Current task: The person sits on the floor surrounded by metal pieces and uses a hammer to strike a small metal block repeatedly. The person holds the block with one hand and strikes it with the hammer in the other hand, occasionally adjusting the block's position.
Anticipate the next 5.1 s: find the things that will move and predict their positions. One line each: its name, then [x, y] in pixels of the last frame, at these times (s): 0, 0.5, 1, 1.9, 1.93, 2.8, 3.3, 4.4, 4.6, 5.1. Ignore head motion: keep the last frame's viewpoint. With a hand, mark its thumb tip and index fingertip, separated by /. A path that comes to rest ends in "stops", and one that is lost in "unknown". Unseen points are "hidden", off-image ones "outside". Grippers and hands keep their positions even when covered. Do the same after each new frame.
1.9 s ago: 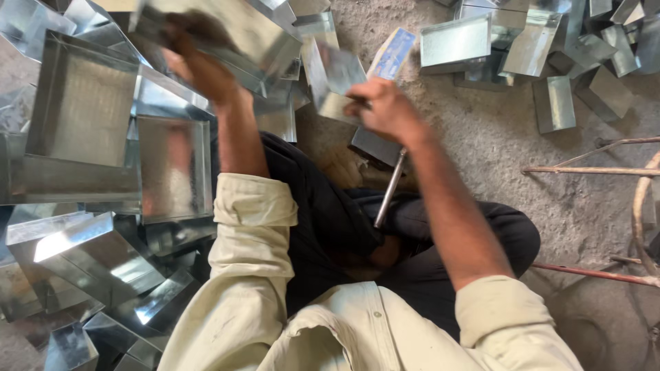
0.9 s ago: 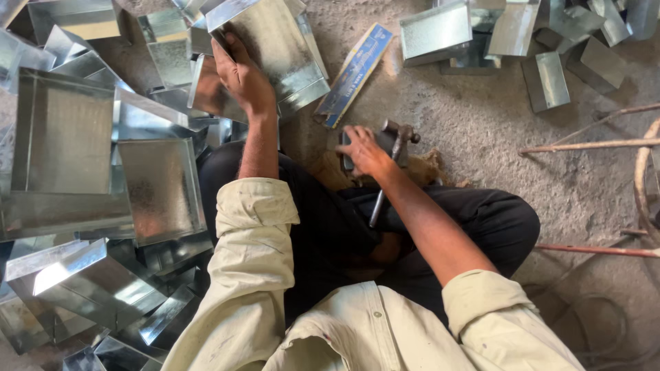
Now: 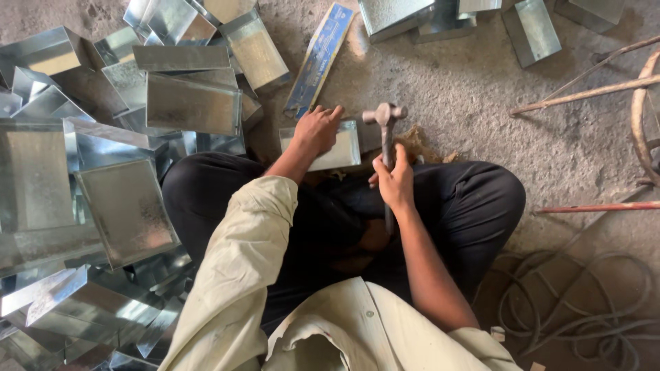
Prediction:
ball-peen hammer: [387, 149] [385, 148] [402, 141] [405, 143] [404, 140] [358, 126] [360, 132] [415, 153] [413, 158] [387, 152]
small sheet-metal tray: [322, 145] [329, 149] [331, 127] [333, 120] [345, 108] [352, 120] [349, 120] [330, 127] [333, 105] [337, 105]
left hand: [331, 129]/[340, 112] [334, 132]/[341, 125] [347, 126]/[348, 117] [339, 118]/[337, 102] [340, 121]/[337, 103] [348, 126]/[342, 109] [348, 130]/[342, 110] [346, 112]/[347, 97] [363, 137]/[351, 119] [352, 137]/[353, 129]
right hand: [377, 161]/[383, 157] [381, 154]/[393, 132] [397, 147]/[408, 124] [396, 149]/[412, 116] [396, 149]/[411, 115] [364, 138]/[363, 108] [365, 143]/[365, 115] [410, 161]/[423, 136] [408, 163]/[421, 139] [387, 159]/[394, 144]

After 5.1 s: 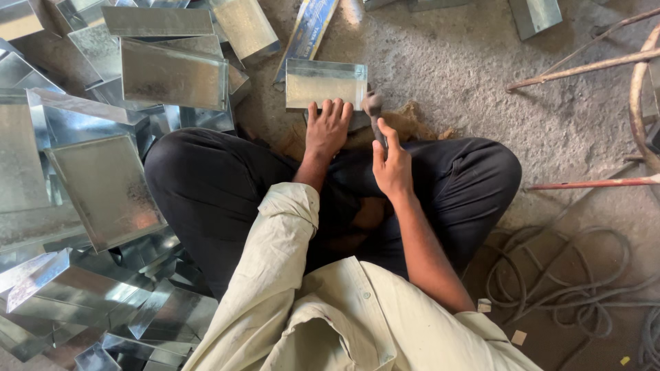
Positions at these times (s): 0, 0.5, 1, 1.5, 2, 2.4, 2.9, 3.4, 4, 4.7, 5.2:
ball-peen hammer: [379, 134] [490, 139] [402, 149] [425, 158] [372, 144] [416, 153] [412, 153] [386, 125] [405, 115] [360, 108] [352, 118]
small sheet-metal tray: [326, 86] [310, 113] [311, 114] [355, 102] [355, 103] [312, 112] [319, 131] [319, 132] [319, 110] [344, 98] [352, 97]
left hand: [342, 119]/[343, 110] [340, 84]/[328, 99] [339, 85]/[332, 99] [327, 97]/[337, 108] [328, 95]/[339, 107] [336, 109]/[338, 88] [324, 108]/[339, 89] [329, 115]/[340, 95] [338, 98]/[338, 93] [338, 110]/[327, 80] [341, 110]/[333, 84]
right hand: [379, 141]/[386, 125] [468, 157]/[503, 137] [397, 157]/[409, 128] [410, 184]/[444, 156] [371, 158]/[374, 127] [410, 165]/[425, 132] [406, 167]/[421, 135] [382, 135]/[390, 107] [399, 123]/[411, 90] [361, 129]/[363, 84] [349, 128]/[349, 86]

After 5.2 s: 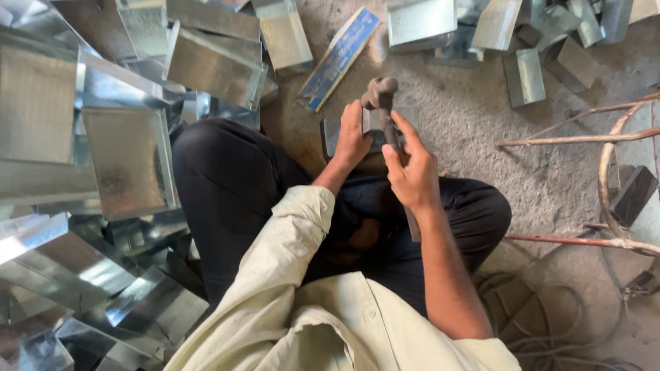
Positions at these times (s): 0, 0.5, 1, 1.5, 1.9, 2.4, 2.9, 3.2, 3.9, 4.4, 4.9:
ball-peen hammer: [392, 139] [450, 138] [422, 167] [422, 163] [447, 169] [424, 168] [402, 181] [402, 197] [398, 166] [393, 171] [371, 180]
small sheet-metal tray: [379, 122] [344, 129] [337, 127] [341, 110] [342, 122] [337, 126] [338, 130] [353, 126] [372, 126] [369, 119] [329, 121]
left hand: [366, 131]/[366, 106] [372, 121]/[372, 116] [366, 111]/[370, 99] [371, 137]/[365, 127] [382, 121]/[366, 125] [378, 108]/[365, 121] [381, 109]/[366, 117] [380, 104]/[369, 122] [351, 106]/[352, 126] [349, 100]/[355, 114] [360, 112]/[357, 103]
right hand: [387, 148]/[396, 110] [444, 151]/[468, 119] [416, 170]/[431, 145] [413, 177]/[435, 152] [438, 182]/[461, 154] [417, 174]/[432, 149] [391, 182]/[411, 157] [390, 205]/[410, 177] [391, 183]/[402, 156] [390, 189]/[407, 157] [363, 170]/[379, 158]

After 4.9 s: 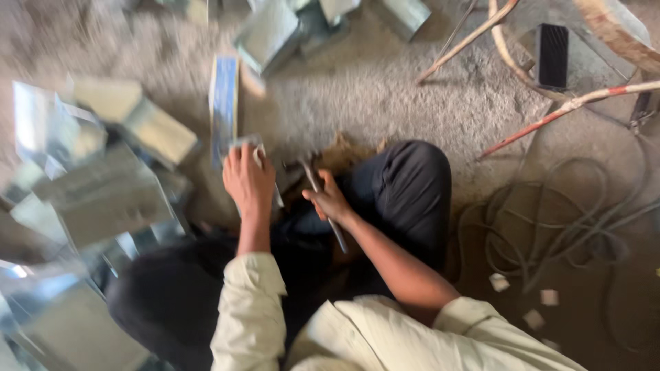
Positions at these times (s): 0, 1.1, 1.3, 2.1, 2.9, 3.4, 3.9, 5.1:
ball-peen hammer: [322, 196] [314, 189] [316, 187] [321, 179] [318, 172] [319, 167] [318, 168] [311, 157]
small sheet-metal tray: [256, 170] [256, 150] [253, 155] hidden [342, 15] stops
small sheet-metal tray: [113, 206] [113, 206] [113, 206] [113, 206] [177, 162] [251, 169] [222, 112] [259, 180]
left hand: [262, 155]/[254, 150] [238, 155]/[221, 149] [238, 167]/[219, 159] [255, 110]/[234, 74] [183, 142]/[177, 137] [240, 156]/[238, 144] [227, 111]/[227, 92] [260, 166]/[274, 144]
right hand: [307, 193]/[318, 172] [297, 192]/[313, 160] [297, 191]/[307, 162] [310, 182]/[313, 160] [312, 174]/[313, 170] [310, 169]/[313, 165] [310, 174]/[317, 159] [312, 179]/[318, 153]

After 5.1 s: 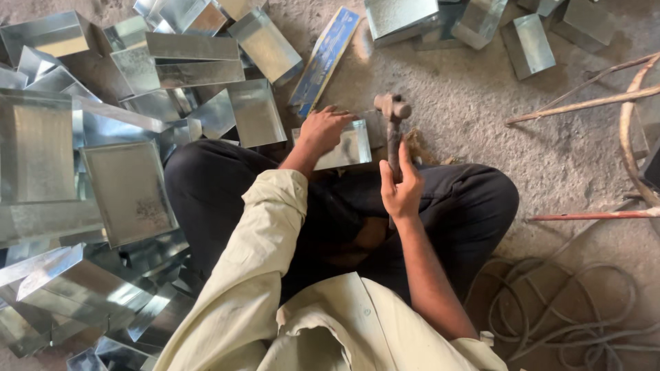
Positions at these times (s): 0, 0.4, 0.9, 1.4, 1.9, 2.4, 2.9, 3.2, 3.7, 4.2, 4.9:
ball-peen hammer: [393, 144] [406, 140] [403, 138] [412, 139] [373, 122] [371, 134] [427, 123] [421, 148] [411, 138] [411, 141] [440, 136]
small sheet-metal tray: [332, 144] [336, 134] [340, 121] [337, 117] [346, 116] [342, 119] [332, 124] [334, 131] [337, 104] [338, 103] [337, 119]
left hand: [333, 132]/[355, 117] [358, 119]/[365, 104] [362, 118]/[362, 108] [360, 113]/[361, 106] [358, 130]/[350, 108] [356, 131]/[349, 110] [357, 117]/[357, 114] [353, 117]/[354, 97] [363, 133]/[349, 123] [364, 119]/[349, 120] [361, 102]/[346, 122]
right hand: [384, 165]/[402, 143] [399, 155]/[423, 127] [403, 147]/[417, 116] [403, 157]/[417, 128] [373, 149]/[378, 114] [373, 154]/[376, 117] [418, 153]/[440, 122] [413, 156]/[427, 131] [407, 158]/[419, 133] [407, 166]/[419, 140] [430, 170]/[448, 140]

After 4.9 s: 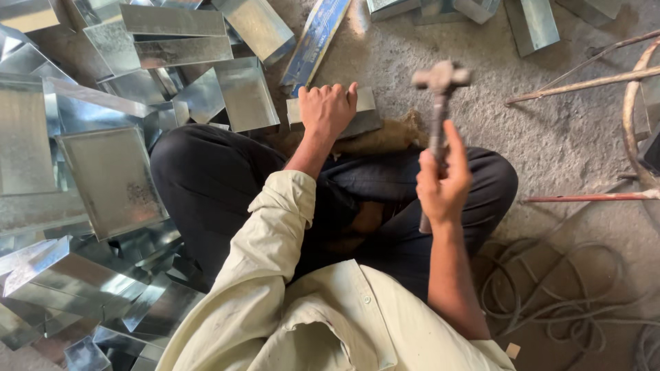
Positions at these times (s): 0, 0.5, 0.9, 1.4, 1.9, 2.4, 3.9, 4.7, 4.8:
ball-peen hammer: [437, 126] [407, 151] [405, 151] [410, 151] [395, 138] [479, 125] [380, 111] [410, 127] [409, 127]
small sheet-metal tray: [330, 106] [331, 108] [337, 102] [325, 125] [331, 120] [331, 105] [366, 99] [338, 114] [338, 113]
left hand: [353, 85]/[337, 105] [359, 90]/[337, 99] [355, 111]/[363, 89] [328, 107]/[339, 96] [335, 98]/[350, 92] [347, 99]/[351, 86] [357, 114]/[353, 93] [355, 106]/[356, 98] [355, 106]/[357, 95]
right hand: [426, 161]/[446, 130] [398, 174]/[411, 147] [398, 166]/[410, 140] [402, 172]/[417, 147] [388, 154]/[403, 133] [438, 156]/[479, 133] [380, 156]/[390, 118] [402, 156]/[416, 126] [402, 151]/[415, 123]

